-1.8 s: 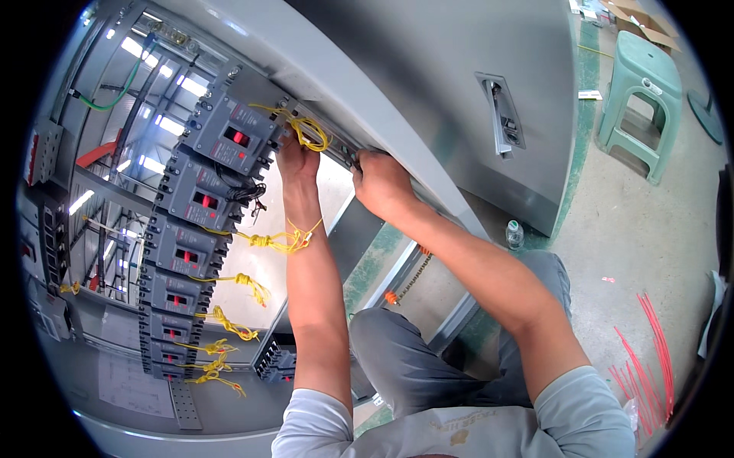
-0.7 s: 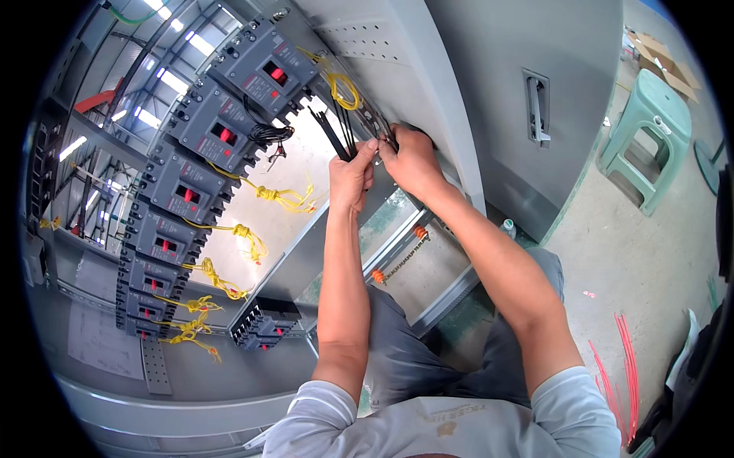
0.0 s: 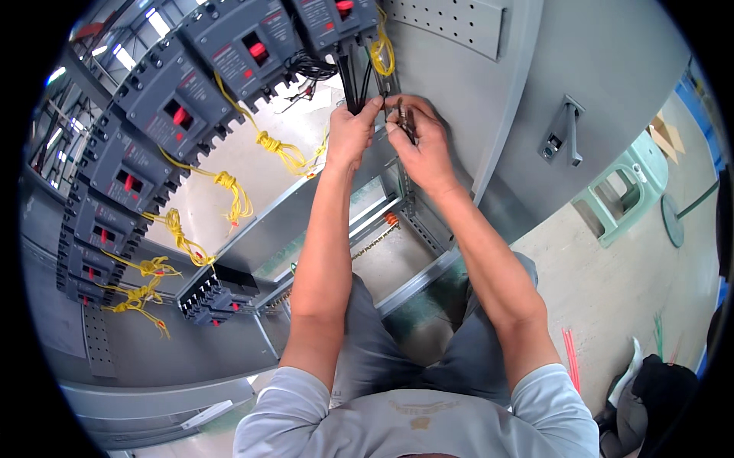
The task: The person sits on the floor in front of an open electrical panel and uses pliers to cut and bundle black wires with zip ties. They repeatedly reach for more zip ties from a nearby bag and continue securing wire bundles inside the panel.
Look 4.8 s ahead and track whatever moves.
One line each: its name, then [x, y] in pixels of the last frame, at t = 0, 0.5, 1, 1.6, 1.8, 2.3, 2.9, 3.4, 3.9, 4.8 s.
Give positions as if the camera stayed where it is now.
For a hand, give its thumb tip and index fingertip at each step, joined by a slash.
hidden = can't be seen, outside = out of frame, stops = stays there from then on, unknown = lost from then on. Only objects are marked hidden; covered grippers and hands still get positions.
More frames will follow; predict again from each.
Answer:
orange-handled pliers: [406, 124] [418, 126] [417, 127] [412, 128] [405, 131] [407, 126] [385, 132] [413, 146] [406, 117] [410, 134]
bunch of black zip ties: [353, 89] [360, 90] [314, 110] [369, 98] [379, 89] [356, 91] [358, 91] [348, 94] [345, 94] [330, 106]
black zip tie: hidden [387, 105] [386, 107] [386, 107] [384, 105] [381, 98] [379, 99] [380, 97] [378, 99] [363, 109]
left hand: [379, 101]/[380, 113] [378, 101]/[377, 99] [336, 100]/[343, 104] [374, 105]/[372, 101] [374, 98]/[373, 93] [376, 104]/[377, 100] [375, 102]/[376, 99] [374, 104]/[375, 119] [368, 102]/[369, 116] [355, 113]/[361, 130]
right hand: [394, 121]/[395, 116] [403, 119]/[400, 120] [401, 121]/[398, 122] [398, 117]/[394, 120] [394, 115]/[391, 120] [396, 105]/[389, 108] [374, 114]/[368, 116] [395, 139]/[389, 141] [391, 127]/[394, 127] [387, 138]/[398, 141]

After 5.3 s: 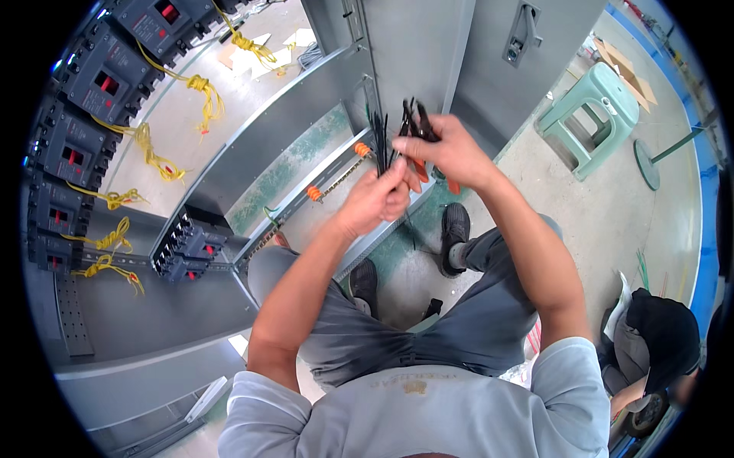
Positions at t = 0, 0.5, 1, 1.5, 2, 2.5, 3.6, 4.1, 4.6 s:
orange-handled pliers: [422, 140] [440, 194] [436, 177] [409, 186] [405, 187] [416, 180] [397, 183] [393, 179] [386, 166]
bunch of black zip ties: [381, 149] [398, 192] [375, 186] [357, 165] [336, 157] [346, 147] [354, 112] stops
black zip tie: hidden [417, 169] [421, 162] [389, 177] [370, 157] [387, 156] [389, 149] [390, 149] [385, 142]
left hand: [397, 157]/[413, 189] [413, 197]/[434, 227] [392, 194]/[408, 209] [385, 164]/[388, 164] [359, 143]/[366, 146] [368, 144]/[375, 144] [365, 120]/[365, 130] [366, 120]/[364, 125] [359, 121]/[357, 124]
right hand: [399, 144]/[409, 152] [420, 196]/[425, 201] [421, 168]/[423, 174] [391, 181]/[392, 186] [391, 177]/[389, 181] [409, 162]/[405, 169] [402, 167]/[396, 172] [401, 163]/[393, 167] [393, 151]/[386, 156]

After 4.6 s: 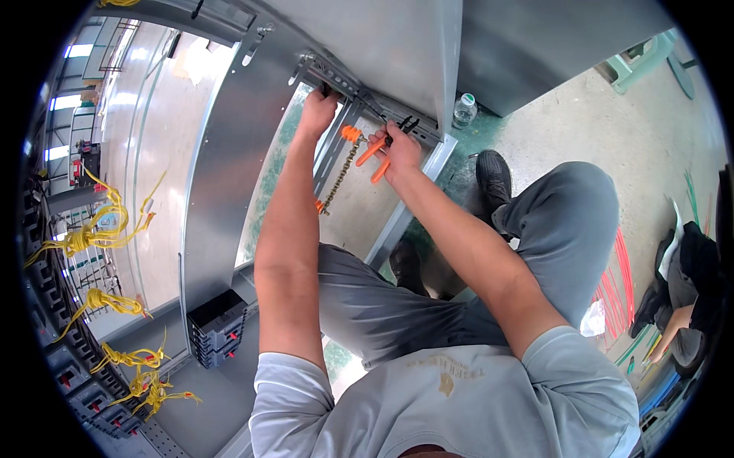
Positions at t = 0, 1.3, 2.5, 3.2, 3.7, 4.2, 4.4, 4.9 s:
orange-handled pliers: [388, 142] [370, 121] [371, 121] [371, 119] [375, 112] [385, 114] [377, 118] [373, 109]
bunch of black zip ties: [325, 90] [309, 95] [319, 94] [317, 95] [322, 95] [310, 94] [308, 90] [316, 88]
black zip tie: [376, 112] [346, 105] [352, 107] [354, 106] [358, 105] [347, 96] stops
left hand: [335, 94]/[336, 96] [334, 107]/[336, 110] [349, 99]/[348, 105] [350, 105]/[344, 112] [356, 104]/[347, 112] [341, 96]/[338, 97] [333, 96]/[332, 92] [336, 91]/[335, 87]
right hand: [391, 121]/[384, 129] [361, 106]/[359, 111] [364, 102]/[357, 110] [360, 107]/[358, 109] [364, 109]/[367, 112] [377, 116]/[378, 110] [365, 115]/[362, 106] [359, 114]/[361, 114]

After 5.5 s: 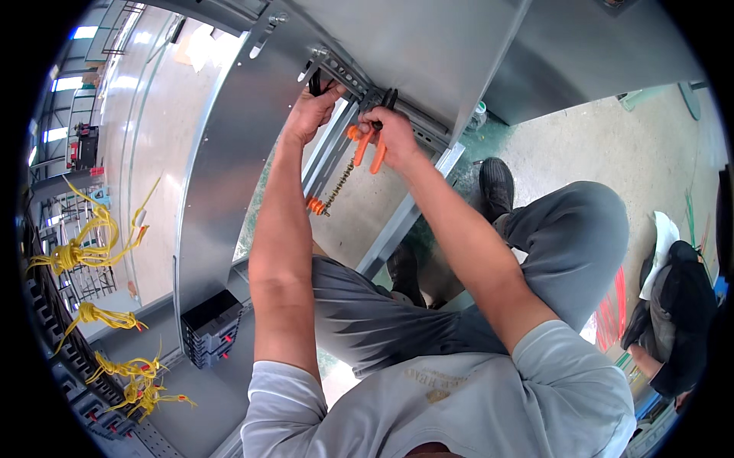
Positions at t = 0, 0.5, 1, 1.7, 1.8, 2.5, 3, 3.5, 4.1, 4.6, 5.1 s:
orange-handled pliers: [378, 124] [384, 112] [365, 135] [392, 137] [399, 135] [380, 111] [383, 114] [408, 156] hidden hidden [377, 224]
bunch of black zip ties: [317, 85] [320, 87] [319, 82] [330, 92] [334, 89] [334, 95] [318, 101] [336, 199] [333, 305] [318, 293] [272, 246]
black zip tie: [353, 101] [358, 98] [347, 107] [361, 113] [364, 111] [360, 106] hidden hidden hidden hidden hidden
left hand: [344, 87]/[338, 92] [347, 87]/[345, 91] [339, 82]/[338, 91] [351, 105]/[352, 115] [353, 102]/[354, 112] [357, 102]/[355, 111] [335, 102]/[337, 115] [337, 213]/[329, 211] [351, 306]/[361, 313] [338, 298]/[354, 298] [302, 250]/[309, 255]
right hand: [367, 114]/[364, 120] [387, 117]/[390, 111] [351, 126]/[353, 131] [376, 129]/[377, 132] [378, 129]/[384, 136] [372, 118]/[375, 119] [368, 120]/[374, 121] [390, 155]/[395, 157] [388, 136]/[392, 132] [377, 146]/[383, 142] [363, 219]/[365, 222]

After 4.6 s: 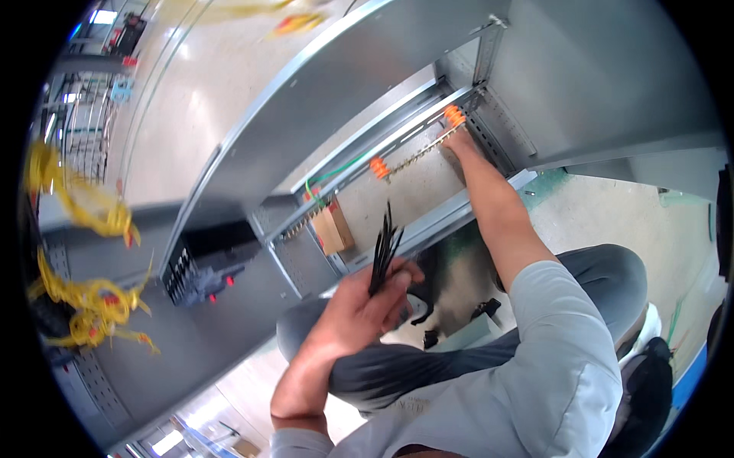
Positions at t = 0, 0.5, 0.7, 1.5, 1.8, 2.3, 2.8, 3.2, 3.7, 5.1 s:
orange-handled pliers: hidden [434, 210] [400, 254] [402, 253] [425, 258] [444, 172] [464, 129] [454, 135] [414, 199] [398, 179]
bunch of black zip ties: [382, 259] [337, 182] [325, 221] [320, 253] [363, 251] [355, 258] [330, 281] [335, 272] [312, 246] [331, 217]
black zip tie: hidden hidden hidden hidden hidden hidden hidden hidden [394, 203] [371, 222]
short black zip tie offcut: hidden hidden [377, 184] [375, 220] [403, 246] [420, 263] stops
left hand: [409, 273]/[421, 279] [372, 201]/[372, 210] [365, 237]/[366, 240] [368, 261]/[364, 263] [398, 272]/[392, 274] [379, 266]/[394, 273] [359, 282]/[366, 282] [361, 274]/[370, 279] [339, 243]/[344, 250] [361, 217]/[365, 227]
right hand: [445, 135]/[450, 134] [423, 197]/[423, 202] [384, 257]/[384, 256] [374, 256]/[378, 253] [400, 264]/[404, 260] [448, 184]/[451, 175] [456, 126]/[458, 125] [448, 134]/[452, 135] [415, 211]/[417, 202] [377, 195]/[389, 189]

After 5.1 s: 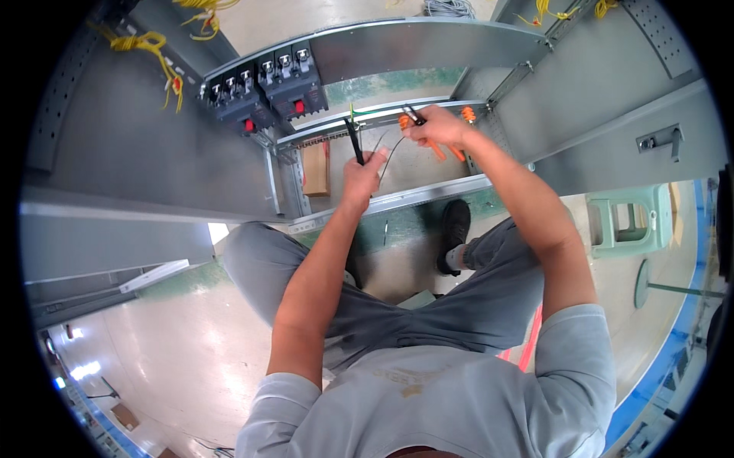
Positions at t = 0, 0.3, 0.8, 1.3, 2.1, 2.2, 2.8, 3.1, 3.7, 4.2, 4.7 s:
orange-handled pliers: [427, 128] [454, 120] [453, 105] [446, 103] [426, 85] [427, 85] [423, 85] hidden hidden hidden [388, 96]
bunch of black zip ties: [356, 143] [328, 100] [343, 105] [349, 102] [354, 98] [355, 99] [351, 100] [354, 100] [343, 103] stops
black zip tie: [391, 155] [417, 152] [411, 132] [405, 130] [380, 99] [380, 100] [374, 103] [369, 102] [374, 98] [372, 105] [367, 127]
left hand: [382, 150]/[378, 162] [350, 102]/[337, 109] [357, 121]/[346, 116] [361, 115]/[349, 123] [366, 114]/[354, 115] [365, 114]/[355, 117] [363, 114]/[362, 122] [364, 112]/[363, 121] [358, 112]/[358, 120] [360, 111]/[360, 120] [366, 111]/[365, 120]
right hand: [408, 134]/[415, 134] [432, 125]/[440, 127] [432, 106]/[440, 109] [425, 103]/[433, 106] [413, 51]/[419, 49] [416, 49]/[421, 46] [426, 44]/[427, 45] [423, 44]/[425, 45] [412, 48]/[415, 48] [394, 57]/[398, 58] [381, 64]/[386, 65]

